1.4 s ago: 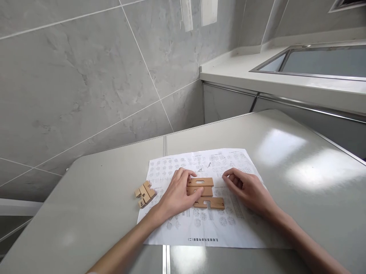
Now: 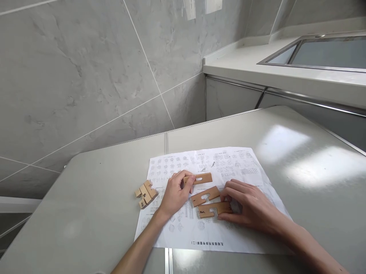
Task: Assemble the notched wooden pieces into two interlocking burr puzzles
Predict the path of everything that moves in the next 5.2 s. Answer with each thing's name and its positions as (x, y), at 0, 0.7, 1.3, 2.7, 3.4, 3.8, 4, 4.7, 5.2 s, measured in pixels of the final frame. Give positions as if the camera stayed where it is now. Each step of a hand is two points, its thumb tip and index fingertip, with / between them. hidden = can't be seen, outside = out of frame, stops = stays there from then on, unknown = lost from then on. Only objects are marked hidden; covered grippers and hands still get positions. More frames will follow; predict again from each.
flat slotted wooden plank marked 2: (199, 179) (197, 172) (195, 173) (199, 174) (200, 176) (202, 177) (204, 177) (205, 177) (212, 185)
flat notched wooden plank marked 1: (214, 209) (215, 204) (218, 194) (210, 186) (210, 187) (211, 185) (211, 184) (211, 187) (211, 183)
left hand: (195, 175)/(195, 186) (193, 174)/(195, 181) (192, 176)/(196, 178) (196, 184)/(200, 176) (197, 185)/(200, 181) (198, 187)/(203, 175) (198, 189)/(204, 175) (198, 189)/(205, 176) (202, 194)/(211, 182)
right hand: (220, 212)/(228, 205) (219, 204)/(230, 210) (224, 195)/(227, 201) (215, 191)/(216, 201) (215, 191)/(218, 204) (215, 189)/(214, 199) (215, 189)/(214, 199) (216, 197)/(226, 216) (215, 193)/(220, 209)

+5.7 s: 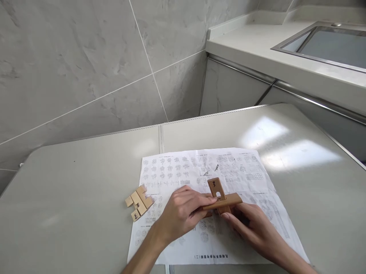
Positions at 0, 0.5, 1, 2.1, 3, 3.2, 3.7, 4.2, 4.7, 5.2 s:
flat slotted wooden plank marked 2: (222, 202) (234, 188) (239, 185) (226, 203) (223, 219) (224, 220) (223, 222) (224, 216) (224, 222) (221, 221)
flat notched wooden plank marked 1: (218, 195) (230, 179) (237, 174) (221, 190) (225, 202) (226, 203) (226, 203) (224, 198) (224, 206) (221, 207)
flat notched brown wooden plank: (208, 213) (212, 209) (211, 201) (222, 213) (230, 224) (231, 226) (232, 227) (232, 221) (236, 225) (235, 223)
left hand: (210, 208)/(219, 202) (216, 219)/(205, 204) (205, 201)/(207, 209) (205, 201)/(208, 206) (215, 205)/(212, 217) (216, 206)/(213, 219) (215, 206)/(211, 219) (214, 206)/(211, 216) (218, 207)/(216, 218) (215, 204)/(214, 214)
right hand: (222, 212)/(237, 228) (234, 196)/(241, 213) (240, 192)/(242, 208) (229, 210)/(223, 225) (228, 230)/(228, 246) (228, 232)/(229, 248) (228, 230)/(231, 249) (225, 224)/(226, 242) (223, 230)/(233, 258) (223, 232)/(232, 262)

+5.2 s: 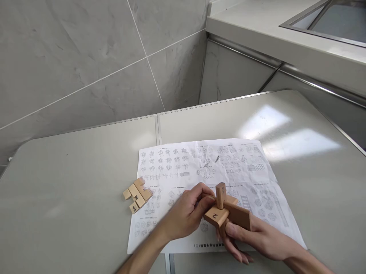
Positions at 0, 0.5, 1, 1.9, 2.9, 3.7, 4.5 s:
flat slotted wooden plank marked 2: (221, 212) (248, 166) (262, 153) (271, 152) stops
flat notched wooden plank marked 1: (221, 198) (251, 176) (265, 160) (272, 156) stops
flat notched brown wooden plank: (234, 214) (255, 169) (268, 157) (275, 152) stops
pale notched wooden block marked 3: (131, 201) (131, 201) (131, 201) (131, 201) (131, 203) (213, 198) (205, 193)
pale notched wooden block marked 2: (137, 196) (137, 196) (137, 196) (137, 196) (138, 198) (229, 199) (223, 202)
pale notched wooden block marked 1: (142, 190) (142, 190) (142, 190) (142, 190) (143, 190) (225, 193) (224, 193)
left hand: (214, 195)/(213, 205) (212, 191)/(214, 186) (214, 194)/(216, 190) (217, 197)/(221, 200) (154, 195)/(136, 177) (229, 209)/(229, 179) (212, 209)/(206, 177)
right hand: (222, 223)/(232, 251) (251, 182)/(249, 192) (265, 165)/(269, 174) (247, 181)/(253, 191) (244, 183)/(245, 191) (244, 183)/(245, 192) (223, 210)/(229, 201)

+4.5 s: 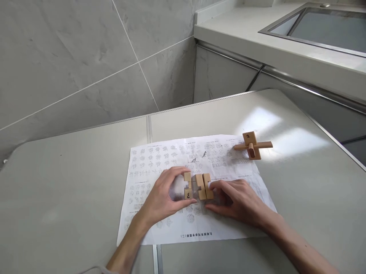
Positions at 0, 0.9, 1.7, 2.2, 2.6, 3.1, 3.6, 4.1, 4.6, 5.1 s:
pale notched wooden block marked 3: (188, 186) (184, 184) (181, 187) (187, 190) (195, 199) (208, 181) (213, 180) (213, 181) (200, 194) (201, 196)
pale notched wooden block marked 1: (208, 186) (200, 186) (199, 191) (199, 213) (194, 233) (202, 199) (195, 193) (194, 181) (197, 186) (201, 193)
left hand: (196, 201)/(190, 172) (196, 199)/(186, 172) (194, 200)/(186, 174) (196, 206)/(192, 175) (198, 211)/(203, 189) (189, 193)/(195, 185) (195, 199)/(190, 185) (190, 188)/(189, 180) (192, 194)/(193, 188) (195, 199)/(197, 192)
right hand: (207, 203)/(213, 194) (216, 194)/(205, 192) (214, 193)/(205, 191) (206, 212)/(202, 204) (203, 229)/(196, 221) (212, 201)/(207, 193) (212, 193)/(208, 189) (216, 191)/(218, 169) (205, 206)/(206, 175) (204, 205)/(206, 180)

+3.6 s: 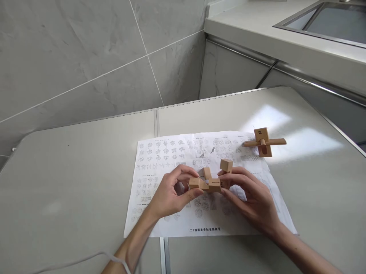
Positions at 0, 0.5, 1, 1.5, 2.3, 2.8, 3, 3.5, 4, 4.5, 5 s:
pale notched wooden block marked 3: (226, 172) (227, 172) (213, 184) (214, 187) (212, 193) (208, 191) (194, 177) (192, 175) (194, 180) (197, 187) (192, 190)
pale notched wooden block marked 2: (208, 175) (208, 175) (208, 175) (208, 175) (208, 175) (208, 175) (208, 175) (206, 179) (214, 186) (205, 193) (205, 196)
pale notched wooden block marked 1: (205, 185) (204, 173) (206, 178) (211, 186) (217, 193) (215, 193) (202, 180) (198, 180) (198, 187) (196, 198) (199, 193)
left hand: (205, 191)/(198, 178) (200, 180)/(197, 173) (200, 187)/(202, 181) (203, 192)/(205, 185) (212, 198)/(202, 184) (204, 190)/(196, 180) (190, 172)/(186, 169) (188, 166)/(189, 169) (191, 169)/(193, 175) (192, 170)/(196, 181) (209, 191)/(204, 185)
right hand: (222, 186)/(219, 181) (227, 184)/(229, 161) (215, 198)/(218, 167) (214, 198)/(217, 172) (209, 205)/(213, 181) (209, 211)/(220, 178) (216, 196)/(221, 172) (212, 192)/(208, 169) (220, 189)/(216, 176) (216, 203)/(202, 199) (215, 200)/(204, 194)

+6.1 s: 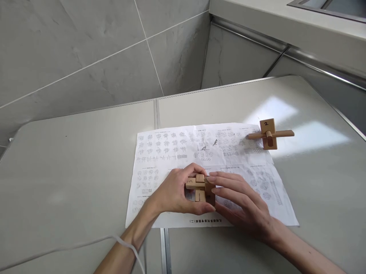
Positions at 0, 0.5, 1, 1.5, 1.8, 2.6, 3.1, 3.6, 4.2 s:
pale notched wooden block marked 3: (195, 184) (195, 183) (195, 186) (195, 189) (196, 188) (202, 189) (204, 190) (213, 176) (246, 145)
pale notched wooden block marked 2: (210, 190) (210, 189) (210, 190) (204, 190) (203, 190) (204, 189) (204, 193) (219, 177) (248, 147)
pale notched wooden block marked 1: (200, 191) (201, 192) (201, 195) (204, 201) (205, 201) (205, 196) (204, 190) (216, 179) (245, 144)
left hand: (215, 215)/(207, 182) (217, 218)/(205, 180) (214, 221)/(205, 183) (220, 226)/(208, 189) (220, 226)/(205, 189) (218, 220)/(207, 174) (217, 211)/(216, 177) (217, 204)/(208, 158) (216, 194)/(206, 156)
right hand: (215, 199)/(211, 191) (214, 198)/(211, 190) (216, 197)/(210, 195) (215, 203)/(206, 202) (211, 201)/(206, 194) (218, 187)/(217, 192) (217, 187)/(222, 198) (226, 173)/(231, 196) (251, 148)/(251, 159)

